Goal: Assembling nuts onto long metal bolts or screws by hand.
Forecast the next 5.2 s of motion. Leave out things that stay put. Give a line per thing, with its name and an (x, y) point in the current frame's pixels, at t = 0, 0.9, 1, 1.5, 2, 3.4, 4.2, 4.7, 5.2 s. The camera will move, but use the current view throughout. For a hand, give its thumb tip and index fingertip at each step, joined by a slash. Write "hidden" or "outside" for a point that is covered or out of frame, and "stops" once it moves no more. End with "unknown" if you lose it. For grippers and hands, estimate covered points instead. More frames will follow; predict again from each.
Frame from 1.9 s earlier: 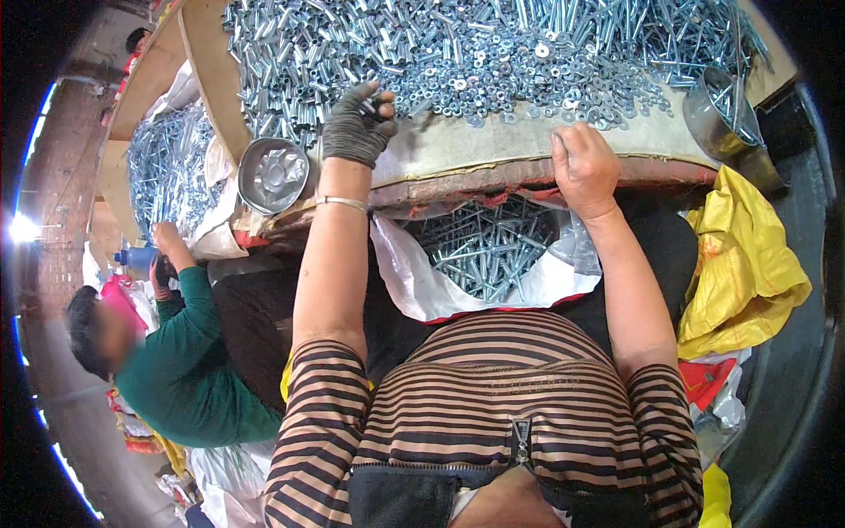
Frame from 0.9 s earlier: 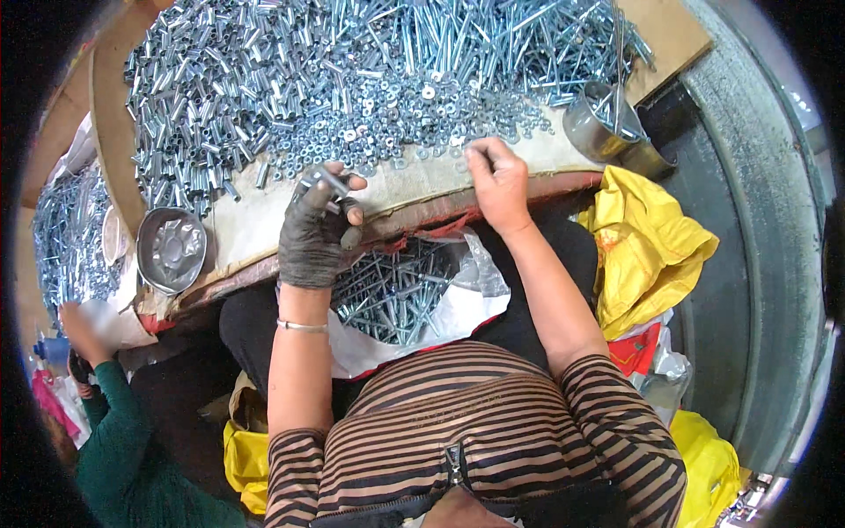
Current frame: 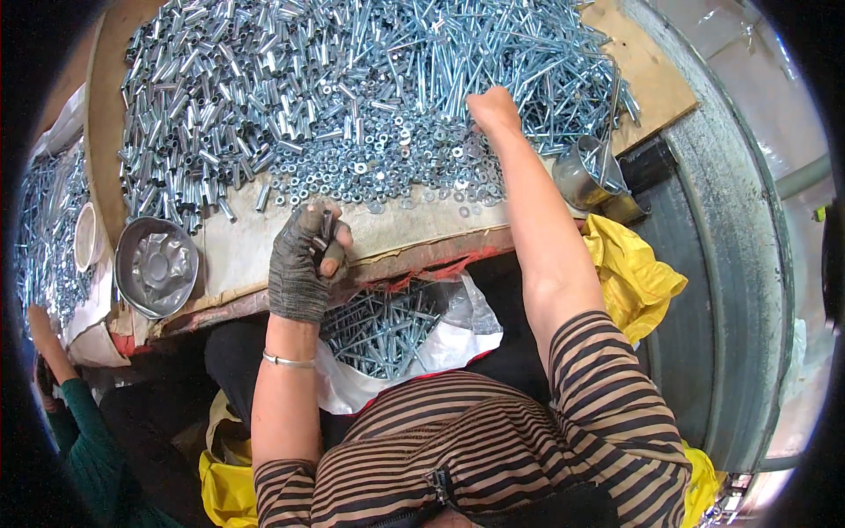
bunch of short metal sleeves: (326, 230) (327, 232) (328, 245) (342, 236) (313, 231) (325, 236) (376, 274) (372, 269) (354, 252)
long metal bolt: hidden (441, 215) (435, 220) (413, 246) (364, 232) (325, 198) (406, 234) (405, 232) (384, 204)
left hand: (311, 209)/(333, 211) (310, 225)/(332, 209) (309, 228)/(329, 214) (312, 222)/(336, 220) (293, 226)/(315, 217) (351, 230)/(354, 243) (373, 276)/(366, 267) (373, 271)/(367, 259) (364, 256)/(356, 248)
right hand: (472, 102)/(477, 108) (486, 183)/(475, 186) (508, 186)/(488, 188) (501, 214)/(477, 215) (427, 242)/(410, 241) (433, 196)/(443, 189) (441, 187)/(430, 193) (438, 187)/(428, 196) (414, 163)/(406, 172)

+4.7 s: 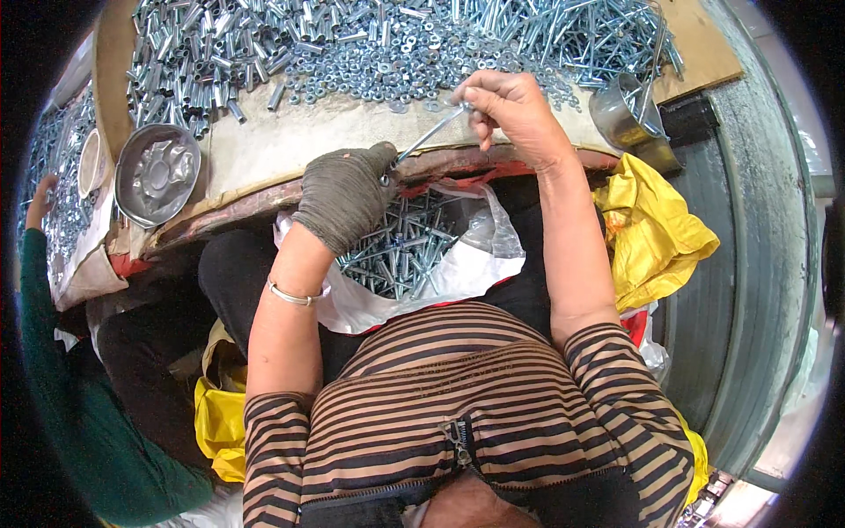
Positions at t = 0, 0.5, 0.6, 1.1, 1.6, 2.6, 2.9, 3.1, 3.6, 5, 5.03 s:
bunch of short metal sleeves: (388, 174) (371, 155) (359, 144) (353, 152) (370, 169) (390, 160) (409, 162) (394, 193) (339, 142) (336, 123) (338, 129)
long metal bolt: (428, 136) (406, 105) (388, 87) (381, 99) (429, 120) (436, 115) (451, 123) (476, 159) hidden hidden hidden
left hand: (389, 177)/(384, 164) (380, 158)/(373, 151) (378, 149)/(371, 141) (370, 154)/(360, 151) (389, 175)/(383, 166) (412, 167)/(397, 158) (412, 169)/(405, 151) (418, 202)/(413, 186) (374, 150)/(375, 137) (308, 108)/(336, 99) (310, 107)/(338, 99)
right hand: (467, 90)/(456, 100) (443, 65)/(433, 77) (422, 88)/(432, 88) (429, 92)/(432, 86) (425, 133)/(420, 133) (441, 83)/(418, 101) (433, 110)/(446, 138) (440, 165)/(448, 185) (513, 37)/(508, 37) (437, 172)/(438, 161) (441, 173)/(439, 161)

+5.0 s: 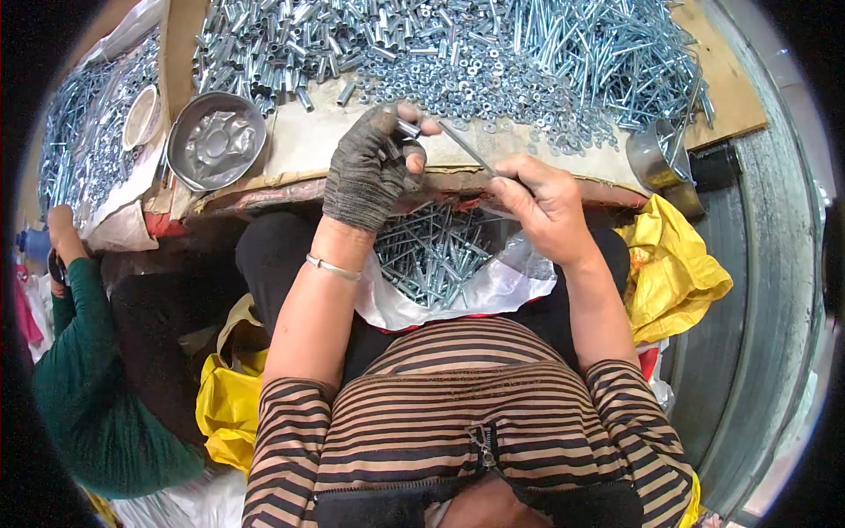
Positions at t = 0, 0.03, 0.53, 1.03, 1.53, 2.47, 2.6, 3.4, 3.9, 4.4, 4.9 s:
bunch of short metal sleeves: (408, 128) (408, 134) (432, 197) (437, 186) (442, 176) (455, 194) (456, 196) (446, 186) (448, 178) (433, 159) (452, 193)
long metal bolt: (475, 156) (475, 156) (486, 206) (460, 165) (435, 129) (486, 149) (498, 165) (484, 151) (481, 141) (457, 116) (498, 164)
left hand: (385, 108)/(410, 106) (387, 108)/(411, 106) (447, 153)/(458, 168) (442, 147)/(450, 159) (450, 144)/(456, 158) (457, 185)/(443, 180) (461, 196)/(452, 187) (450, 187)/(444, 182) (467, 185)/(452, 181) (450, 167)/(439, 162) (465, 204)/(458, 193)
right hand: (496, 188)/(497, 178) (500, 189)/(499, 178) (527, 210)/(523, 204) (390, 156)/(418, 111) (530, 135)/(530, 128) (526, 134)/(532, 140) (537, 131)/(534, 134) (512, 113)/(501, 125) (502, 101)/(495, 114) (486, 117)/(505, 121) (538, 138)/(528, 133)

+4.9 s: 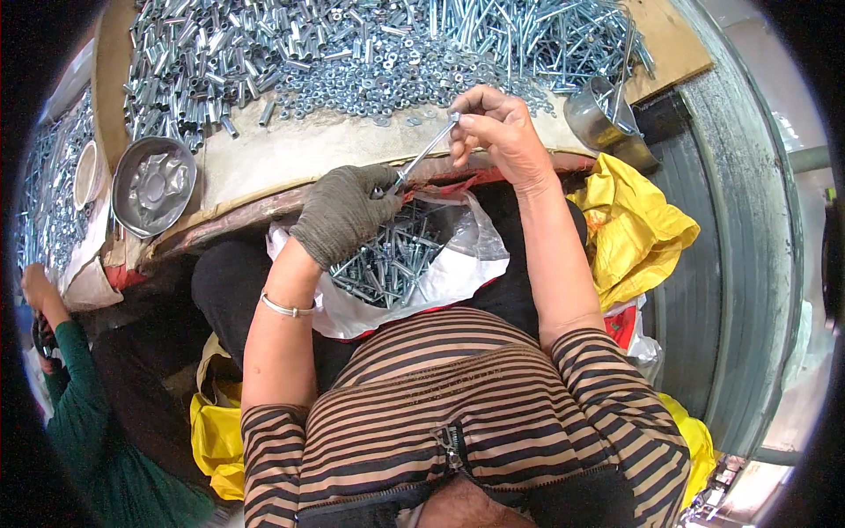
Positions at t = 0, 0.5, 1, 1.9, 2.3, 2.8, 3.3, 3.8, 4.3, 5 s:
bunch of short metal sleeves: (383, 191) (377, 192) (381, 185) (388, 172) (385, 240) (355, 162) (359, 132) (335, 138) (352, 156) (379, 184)
long metal bolt: (424, 153) (420, 155) (405, 119) (429, 144) (435, 212) hidden hidden hidden hidden hidden
long metal bolt: hidden hidden hidden hidden hidden hidden hidden (422, 132) (368, 157) (366, 142)
small metal nut: (456, 117) (456, 128) (436, 143) (404, 169) hidden hidden hidden hidden hidden hidden
left hand: (397, 199)/(391, 190) (386, 195)/(380, 182) (381, 172)/(373, 165) (398, 185)/(385, 179) (403, 273)/(404, 251) (383, 159)/(389, 161) (337, 126)/(361, 118) (308, 136)/(336, 127) (414, 193)/(402, 193) (376, 150)/(391, 162)
right hand: (460, 119)/(450, 116) (458, 131)/(459, 118) (353, 126)/(336, 128) (409, 140)/(423, 158) (423, 241)/(428, 236) (505, 81)/(513, 85) (554, 56)/(562, 60) (427, 152)/(438, 148) (365, 150)/(393, 115) (444, 109)/(451, 107)

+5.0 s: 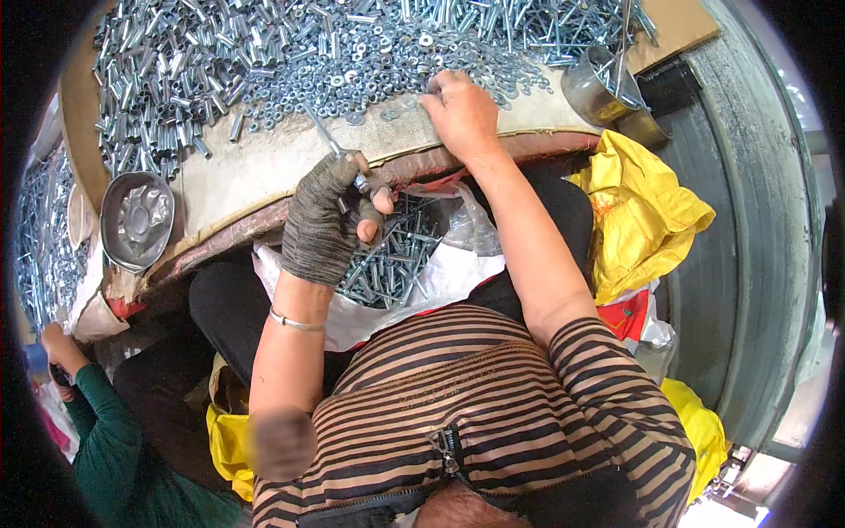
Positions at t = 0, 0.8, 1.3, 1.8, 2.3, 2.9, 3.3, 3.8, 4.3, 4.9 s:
bunch of short metal sleeves: (354, 191) (328, 171) (325, 169) (322, 168) (319, 167) (316, 170) hidden hidden hidden hidden
long metal bolt: (335, 148) (322, 114) (373, 136) (390, 143) (346, 107) (337, 111) (375, 149) (431, 147) (403, 125) (459, 144)
small metal nut: hidden hidden hidden hidden hidden hidden (402, 114) (420, 189) (429, 182) (438, 176)
left hand: (346, 155)/(365, 165) (354, 161)/(355, 173) (340, 182)/(329, 170) (347, 189)/(337, 177) (342, 169)/(332, 167) (330, 167)/(319, 165) (356, 200)/(338, 191) (407, 203)/(404, 193) (366, 150)/(360, 137) (427, 191)/(417, 181)
right hand: (428, 95)/(436, 91) (445, 136)/(451, 126) (438, 110)/(423, 102) (439, 109)/(421, 101) (403, 73)/(387, 81) (377, 80)/(385, 78) (406, 115)/(405, 111) (426, 180)/(416, 182) (471, 145)/(436, 140) (466, 140)/(470, 155)

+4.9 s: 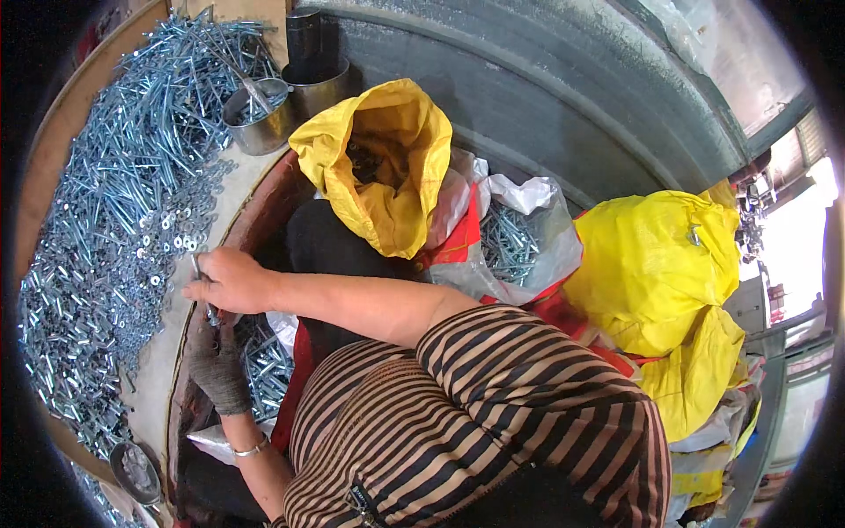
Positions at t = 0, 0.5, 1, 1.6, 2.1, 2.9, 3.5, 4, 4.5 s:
bunch of short metal sleeves: hidden hidden hidden (209, 392) (193, 403) (180, 392) (172, 385) stops
long metal bolt: (203, 284) (215, 285) (215, 315) (217, 359) (199, 377) hidden hidden hidden hidden
long metal bolt: hidden hidden hidden hidden hidden hidden (163, 328) (168, 346) (182, 365)
left hand: (224, 324)/(218, 322) (228, 313)/(219, 306) (227, 349)/(225, 338) (229, 387)/(234, 387) (210, 396)/(219, 394) (174, 360)/(187, 361) (153, 388)/(167, 374) (155, 389)/(167, 373) (150, 396)/(158, 375)
right hand: (187, 290)/(210, 286) (198, 294)/(219, 282) (210, 347)/(218, 334) (217, 373)/(223, 369) (202, 384)/(210, 378) (216, 135)/(221, 133) (150, 286)/(151, 287) (154, 319)/(155, 320) (201, 338)/(218, 344)

